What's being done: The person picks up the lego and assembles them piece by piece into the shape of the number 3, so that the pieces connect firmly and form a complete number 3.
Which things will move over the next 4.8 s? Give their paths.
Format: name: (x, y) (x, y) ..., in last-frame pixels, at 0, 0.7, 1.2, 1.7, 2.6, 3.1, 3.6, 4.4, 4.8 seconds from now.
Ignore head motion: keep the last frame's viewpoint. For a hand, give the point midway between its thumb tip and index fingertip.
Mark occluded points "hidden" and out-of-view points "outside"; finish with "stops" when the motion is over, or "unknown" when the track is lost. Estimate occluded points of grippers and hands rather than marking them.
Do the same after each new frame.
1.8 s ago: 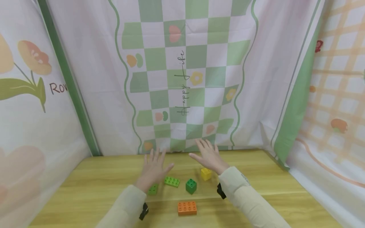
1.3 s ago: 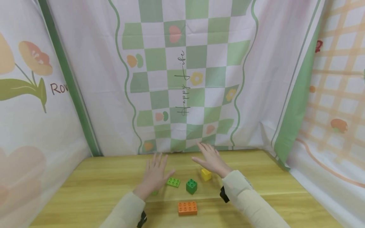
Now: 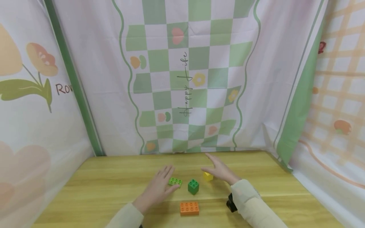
left hand: (184, 176) (187, 185) (188, 192) (190, 195) (193, 205) (193, 208) stops
right hand: (211, 160) (214, 164) (215, 166) (214, 168) (214, 170) (215, 171) (215, 171) (216, 170) (214, 167)

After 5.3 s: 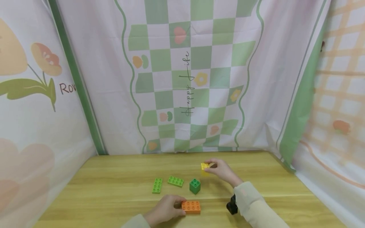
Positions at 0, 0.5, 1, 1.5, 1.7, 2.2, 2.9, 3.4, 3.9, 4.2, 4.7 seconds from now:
yellow square lego block: (205, 169) (202, 171) (199, 176) (197, 184) (196, 186) (196, 194) (196, 200) stops
right hand: (211, 165) (208, 168) (205, 172) (203, 180) (203, 183) (202, 190) (201, 196) (201, 197) stops

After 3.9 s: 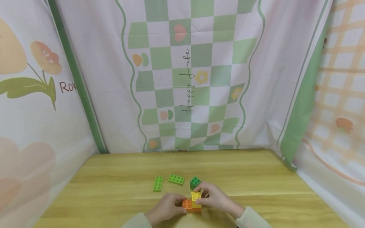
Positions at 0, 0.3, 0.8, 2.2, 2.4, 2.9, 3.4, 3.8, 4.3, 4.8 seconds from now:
left hand: (195, 206) (196, 207) (196, 207) (196, 207) (196, 207) (196, 207) (196, 207) (196, 207) (196, 207) (192, 197)

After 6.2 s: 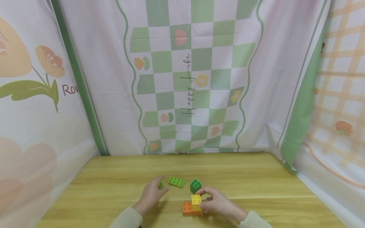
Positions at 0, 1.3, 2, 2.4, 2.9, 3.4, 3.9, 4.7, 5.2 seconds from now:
light green flat lego plate: (161, 184) (161, 184) (159, 185) (159, 185) (161, 182) (167, 182) (171, 183) (179, 183) (185, 187)
left hand: (174, 183) (168, 186) (166, 186) (165, 186) (167, 183) (173, 184) (178, 184) (184, 183) (191, 188)

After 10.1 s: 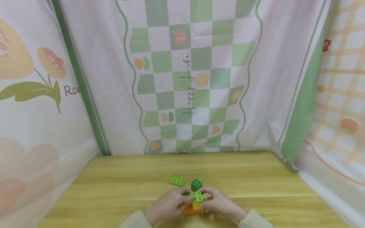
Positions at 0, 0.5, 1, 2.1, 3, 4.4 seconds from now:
right hand: (205, 199) (205, 199) (205, 199) (205, 199) (209, 187) (203, 183)

